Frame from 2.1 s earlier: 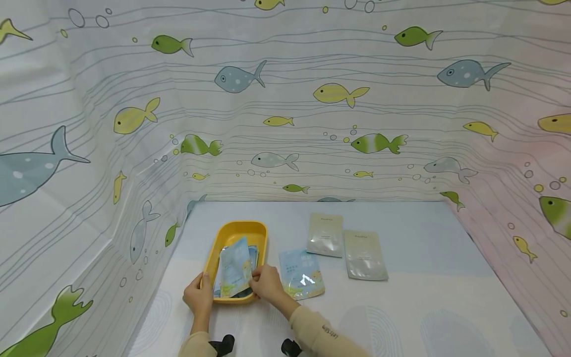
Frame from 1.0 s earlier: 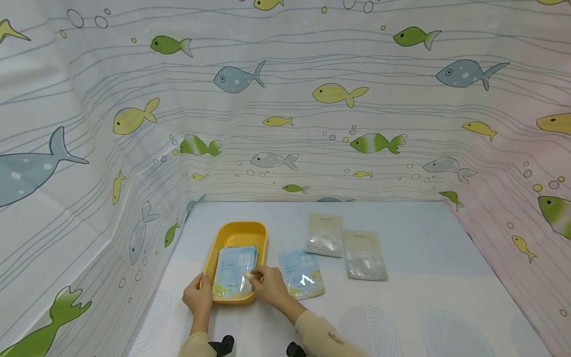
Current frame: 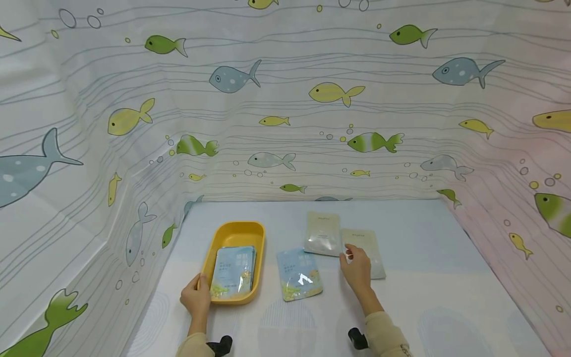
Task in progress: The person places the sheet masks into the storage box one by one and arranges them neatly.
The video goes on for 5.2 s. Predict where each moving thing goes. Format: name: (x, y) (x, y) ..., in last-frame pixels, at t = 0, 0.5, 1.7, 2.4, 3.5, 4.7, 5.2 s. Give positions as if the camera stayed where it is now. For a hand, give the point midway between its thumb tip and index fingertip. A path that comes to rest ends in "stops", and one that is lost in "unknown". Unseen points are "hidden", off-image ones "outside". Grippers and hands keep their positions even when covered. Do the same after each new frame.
beige and silver sheet mask packet: (364, 250) (364, 250) (362, 255) (365, 253) (355, 239) (320, 237) (305, 237)
right hand: (338, 252) (378, 265) (378, 278) (383, 278) (374, 261) (340, 253) (324, 252)

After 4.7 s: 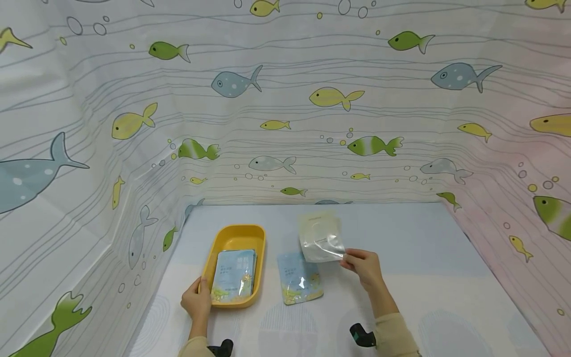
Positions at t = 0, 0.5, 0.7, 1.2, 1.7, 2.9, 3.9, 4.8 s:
beige and silver sheet mask packet: (321, 239) (306, 239) (299, 239) (285, 242) (268, 248) (241, 271) (237, 273) (236, 273)
right hand: (341, 256) (325, 255) (319, 255) (306, 256) (289, 261) (255, 280) (253, 282) (273, 270)

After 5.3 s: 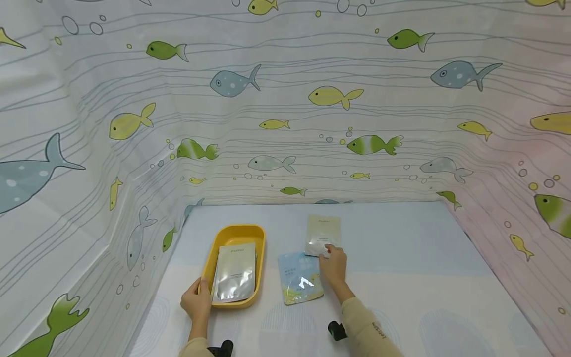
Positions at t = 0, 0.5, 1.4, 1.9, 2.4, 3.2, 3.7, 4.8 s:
beige and silver sheet mask packet: (323, 236) (323, 236) (321, 237) (322, 238) (320, 237) (316, 229) (301, 232) (262, 245)
right hand: (318, 252) (334, 250) (332, 256) (334, 258) (335, 256) (331, 251) (317, 253) (281, 262)

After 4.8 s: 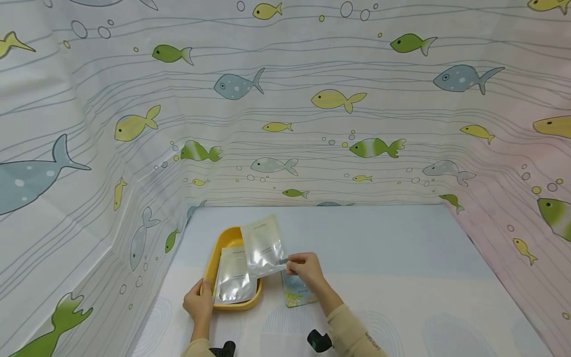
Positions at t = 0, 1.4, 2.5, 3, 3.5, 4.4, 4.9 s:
beige and silver sheet mask packet: (264, 247) (241, 268) (237, 274) stops
right hand: (283, 263) (254, 285) (251, 288) (281, 281) (302, 282) (322, 294) (316, 294)

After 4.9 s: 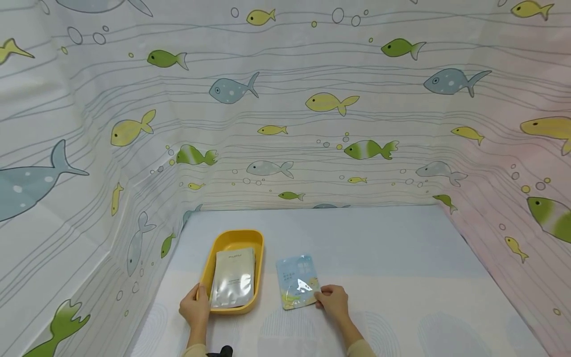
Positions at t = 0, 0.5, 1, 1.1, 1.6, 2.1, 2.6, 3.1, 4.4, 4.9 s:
light blue sheet mask packet: (298, 282) (298, 282) (299, 280) (298, 278) (298, 267) (290, 259) (276, 255) (266, 255) (243, 268) (233, 275)
right hand: (313, 295) (314, 297) (316, 293) (317, 291) (316, 283) (308, 273) (294, 268) (284, 266) (254, 278) (245, 285)

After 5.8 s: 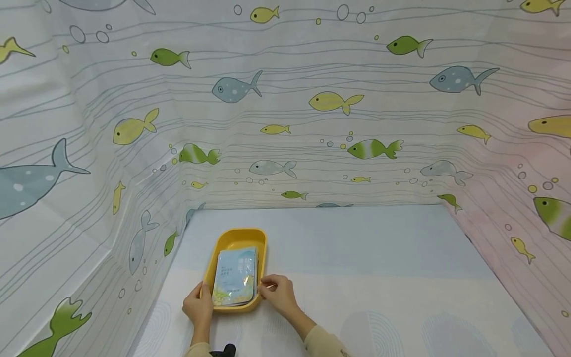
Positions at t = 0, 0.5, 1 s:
right hand: (254, 286) (274, 295) unknown

